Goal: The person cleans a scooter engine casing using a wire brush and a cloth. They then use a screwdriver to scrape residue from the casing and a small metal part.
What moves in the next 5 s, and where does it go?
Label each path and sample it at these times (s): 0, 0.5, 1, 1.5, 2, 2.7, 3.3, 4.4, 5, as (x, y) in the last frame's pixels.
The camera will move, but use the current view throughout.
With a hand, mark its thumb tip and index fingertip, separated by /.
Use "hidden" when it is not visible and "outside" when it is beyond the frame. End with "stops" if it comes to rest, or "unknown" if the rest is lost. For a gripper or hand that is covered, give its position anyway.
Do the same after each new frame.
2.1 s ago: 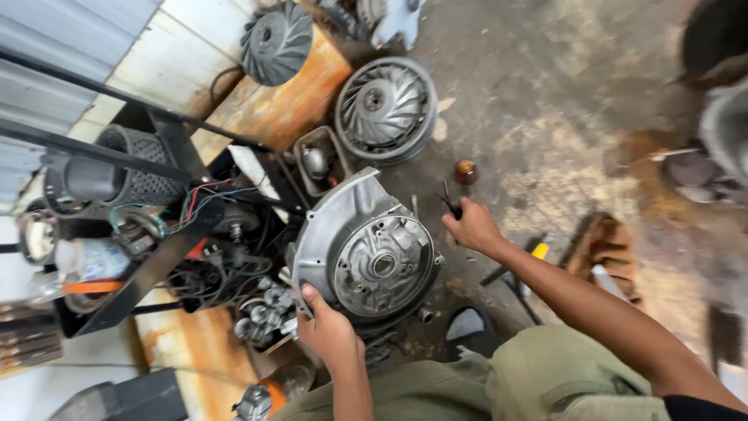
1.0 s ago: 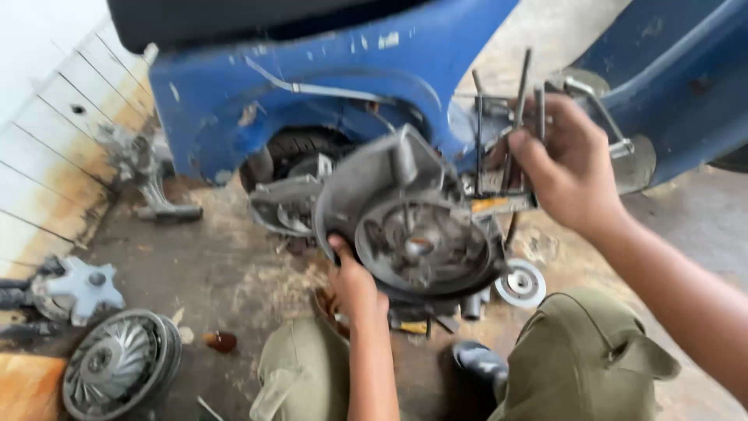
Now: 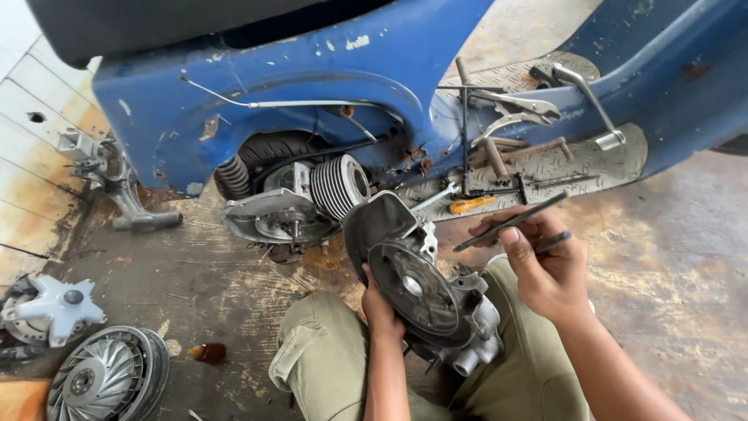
long metal stud bolt: (511, 221) (477, 221) (481, 230) (485, 232) (486, 232) (485, 234) (483, 231) (482, 226) (482, 225)
long metal stud bolt: (549, 244) (514, 243) (518, 252) (527, 254) (530, 248) (525, 238) (520, 240) (513, 235) (510, 237)
right hand: (507, 232)/(496, 216) (479, 234)/(470, 219) (481, 240)/(480, 226) (477, 242)/(476, 229) (473, 232)/(462, 224) (459, 245)/(458, 239) (462, 242)/(456, 239) (455, 242)/(455, 238) (458, 235)/(450, 228)

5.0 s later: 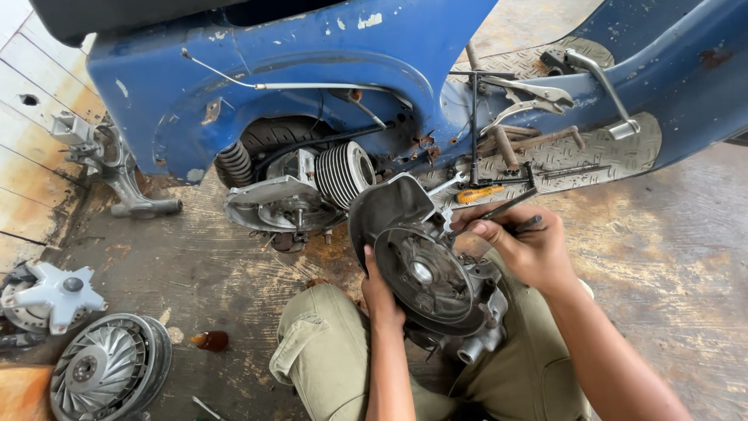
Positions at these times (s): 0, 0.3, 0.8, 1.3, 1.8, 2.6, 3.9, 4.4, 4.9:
grey metal engine casing: (424, 268) (422, 265) (408, 262) (392, 260) (398, 262) (392, 258) (384, 250) stops
long metal stud bolt: (493, 213) (492, 208) (501, 186) (476, 181) (489, 184) (502, 199) (491, 196) stops
long metal stud bolt: (522, 226) (529, 223) (525, 194) (497, 185) (521, 183) (577, 186) (531, 204) (519, 200) (522, 201)
left hand: (366, 244)/(388, 259) (366, 245)/(389, 260) (352, 266)/(354, 262) (347, 271)/(344, 270) (348, 271)/(345, 270) (342, 256)/(339, 256) (344, 238)/(336, 244) stops
right hand: (468, 223)/(459, 215) (468, 217)/(465, 215) (498, 191)/(489, 185) (474, 180)/(464, 182) (486, 182)/(495, 200) (540, 183)/(540, 190) (498, 196)/(488, 194) (489, 191)/(482, 199) (481, 199)/(476, 195)

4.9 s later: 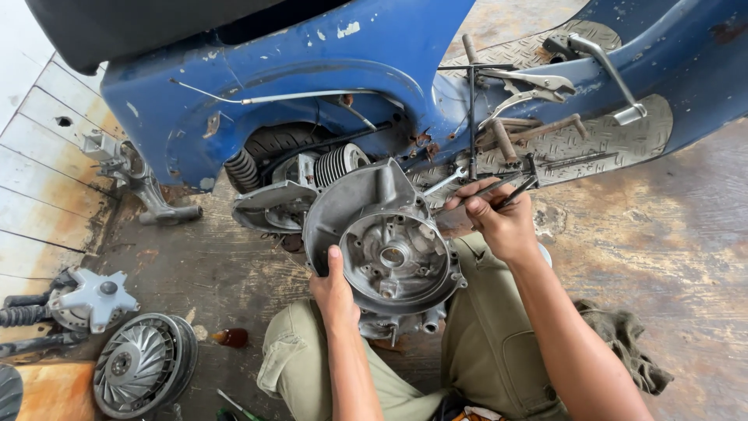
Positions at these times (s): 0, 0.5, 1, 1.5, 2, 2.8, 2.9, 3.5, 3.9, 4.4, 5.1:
grey metal engine casing: (382, 249) (381, 248) (371, 245) (365, 249) (368, 250) (368, 251) (367, 251) (368, 251) (368, 251) (368, 252) (373, 248)
long metal stud bolt: (477, 194) (474, 193) (462, 190) (454, 194) (457, 197) (455, 197) (455, 198) (455, 199) (455, 199) (455, 200) (475, 193)
long metal stud bolt: (511, 196) (507, 199) (507, 210) (508, 220) (507, 222) (483, 235) (483, 235) (488, 270) (483, 272) (479, 273) (523, 229)
left hand: (340, 240)/(339, 247) (340, 235)/(339, 245) (329, 235)/(332, 247) (319, 252)/(330, 249) (327, 235)/(331, 251) (328, 236)/(332, 250) (328, 236)/(332, 250) (327, 237)/(331, 250) (326, 237)/(330, 250) (326, 238)/(330, 251) (311, 232)/(322, 248)
right hand: (469, 197)/(464, 193) (465, 193)/(463, 188) (507, 221)/(496, 181) (508, 230)/(498, 195) (509, 226)/(505, 201) (483, 251)/(476, 215) (483, 253)/(476, 215) (488, 280)/(465, 247) (483, 283)/(461, 250) (478, 290)/(459, 254) (537, 217)/(516, 222)

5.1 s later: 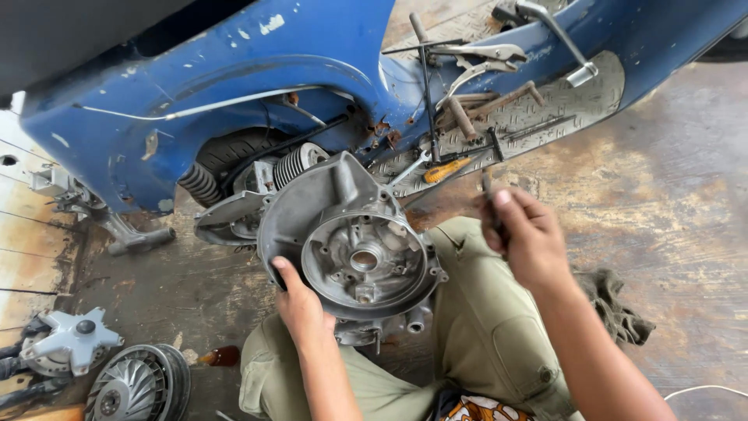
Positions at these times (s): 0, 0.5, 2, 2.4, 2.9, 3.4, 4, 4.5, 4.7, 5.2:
grey metal engine casing: (351, 248) (387, 224) (454, 288) (454, 288) (454, 288) (454, 288) (454, 288) (454, 288) (454, 288) (449, 278)
long metal stud bolt: (444, 179) (539, 122) (521, 206) (521, 206) (521, 206) (521, 206) (521, 206) (521, 206) (521, 206) (529, 203)
long metal stud bolt: (493, 210) (645, 233) (514, 252) (542, 273) (526, 255) (378, 259) (322, 263) (319, 259) (336, 245) (469, 247)
left hand: (278, 243)/(297, 257) (282, 228)/(323, 231) (483, 265)/(473, 234) (499, 258)/(503, 256) (482, 263)/(483, 255) (334, 289)/(334, 275) (303, 288)/(315, 284) (306, 281)/(324, 278) (335, 276)/(339, 266) (408, 275)/(380, 263)
right hand: (505, 196)/(486, 204) (643, 236)/(616, 210) (534, 268)/(528, 256) (599, 278)/(566, 248) (577, 252)/(556, 247) (433, 237)/(418, 234) (345, 245)/(340, 245) (339, 239)/(333, 238) (361, 231)/(353, 228) (505, 264)/(510, 260)

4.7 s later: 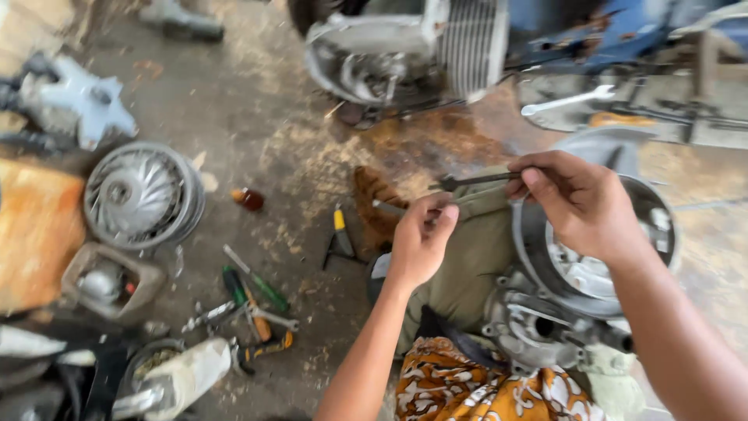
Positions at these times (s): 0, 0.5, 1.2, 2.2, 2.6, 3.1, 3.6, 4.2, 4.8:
grey metal engine casing: (584, 257) (605, 285) outside outside outside (699, 308) (667, 273) (705, 299) (667, 310)
long metal stud bolt: (707, 205) (722, 239) hidden outside outside outside outside outside outside
long metal stud bolt: (482, 179) (633, 258) outside outside outside (720, 278) (684, 256) (713, 268) (661, 268)
wooden wire brush: (435, 181) (435, 181) (435, 181) (435, 181) (435, 181) (435, 181) (451, 211) (460, 177) (545, 209)
left hand: (451, 214)/(450, 201) (539, 253)/(500, 221) (609, 146)/(610, 107) outside/(707, 183) (638, 221)/(610, 207) (579, 182)/(582, 223) (485, 229)/(479, 221) (509, 196)/(491, 190) (614, 311)/(641, 294)
right hand: (534, 179)/(518, 169) (670, 298)/(681, 298) outside outside outside outside (725, 299)/(745, 298) outside (708, 302)/(719, 295)

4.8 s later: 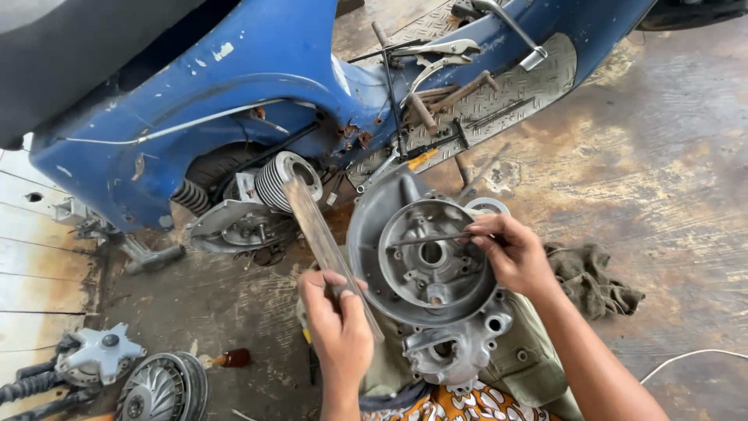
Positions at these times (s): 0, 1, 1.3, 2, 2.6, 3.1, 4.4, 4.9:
grey metal engine casing: (429, 269) (410, 261) stops
long metal stud bolt: (483, 173) (470, 183) stops
long metal stud bolt: (431, 240) (515, 207) (566, 203) (590, 201) (603, 213) (597, 198) (578, 201) (574, 199)
wooden wire brush: (328, 251) (553, 175) (618, 180) (682, 203) (633, 224) (632, 220) (596, 210) (610, 218)
left hand: (349, 297)/(344, 281) (537, 223)/(520, 200) (576, 230)/(555, 203) (567, 221)/(566, 223) (594, 224)/(583, 233) (579, 213)/(572, 228) (566, 214)/(564, 215) (562, 212)/(560, 213)
right hand: (477, 242)/(474, 235) (566, 222)/(550, 210) (598, 216)/(591, 207) (689, 216)/(686, 197) (644, 232)/(634, 215) (648, 230)/(626, 242) (590, 228)/(609, 216) (606, 234)/(615, 223)

